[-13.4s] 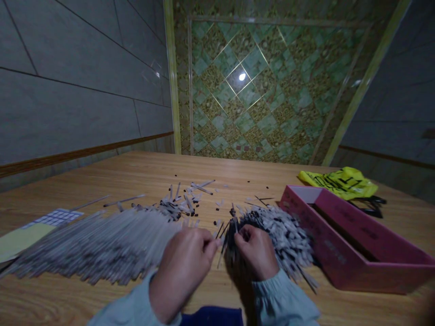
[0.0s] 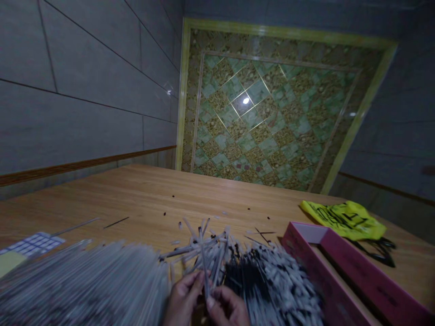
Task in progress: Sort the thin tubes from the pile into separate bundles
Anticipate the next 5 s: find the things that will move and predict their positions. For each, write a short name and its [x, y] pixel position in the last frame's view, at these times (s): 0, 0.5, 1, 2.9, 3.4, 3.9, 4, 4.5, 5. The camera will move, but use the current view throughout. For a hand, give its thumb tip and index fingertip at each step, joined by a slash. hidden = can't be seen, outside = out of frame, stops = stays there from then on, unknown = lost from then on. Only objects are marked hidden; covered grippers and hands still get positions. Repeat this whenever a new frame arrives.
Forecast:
translucent tube with dark tip: [204, 264] [304, 239] hidden hidden hidden hidden hidden hidden hidden
translucent thin tube: hidden hidden hidden hidden hidden [218, 257] [215, 264] [196, 272] [195, 274]

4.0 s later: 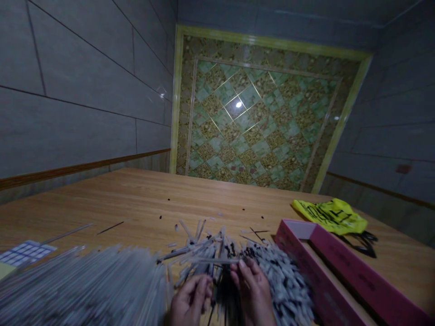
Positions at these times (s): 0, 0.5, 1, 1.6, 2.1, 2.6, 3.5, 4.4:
translucent thin tube: [213, 261] [195, 270] [194, 272] [194, 273] [192, 271] [184, 270] [172, 266] [196, 282]
left hand: [206, 277]/[211, 281] [203, 270]/[204, 270] [201, 271]/[205, 275] [201, 271]/[204, 274] [201, 270]/[203, 275] [191, 269]/[195, 272] [179, 264]/[182, 260] [201, 286]/[203, 278]
right hand: [240, 262]/[242, 260] [224, 280]/[210, 305] [216, 295]/[214, 305] [216, 292]/[216, 306] [216, 291]/[215, 299] [219, 292]/[222, 298] [244, 298]/[255, 313] [224, 278]/[218, 288]

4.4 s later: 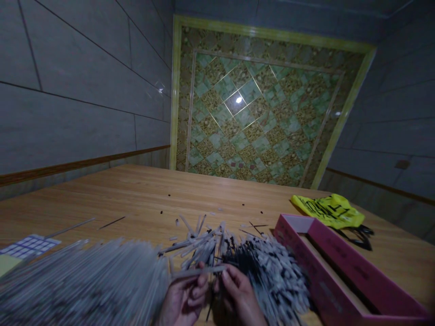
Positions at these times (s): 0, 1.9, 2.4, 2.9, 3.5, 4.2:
translucent thin tube: [196, 273] [147, 261] hidden hidden hidden hidden
small grey tube cap: hidden hidden [214, 303] [237, 265] hidden hidden
left hand: [201, 277]/[202, 269] [153, 265]/[152, 257] [149, 275]/[149, 271] [197, 288]/[202, 287] unknown

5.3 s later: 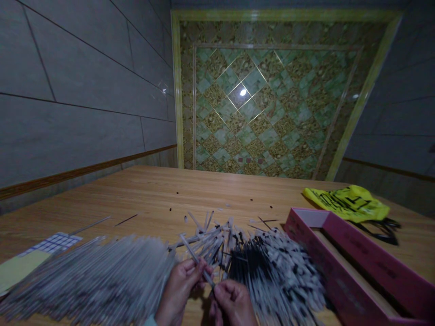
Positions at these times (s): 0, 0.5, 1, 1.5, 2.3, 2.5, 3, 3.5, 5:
translucent thin tube: [196, 260] [196, 259] [195, 259] [197, 260] [190, 260] [187, 260] [192, 260] [179, 251] [199, 263]
left hand: [206, 261]/[210, 271] [207, 260]/[212, 269] [207, 260]/[212, 270] [207, 261]/[211, 269] [200, 256]/[199, 268] [198, 255]/[198, 265] [201, 256]/[200, 267] [186, 250]/[190, 255] [207, 264]/[210, 269]
right hand: [215, 284]/[213, 301] [212, 287]/[216, 298] [215, 285]/[215, 297] [214, 284]/[213, 303] [216, 291]/[221, 298] [215, 291]/[220, 297] [215, 287]/[212, 296] [238, 310]/[239, 319] [216, 284]/[216, 312]

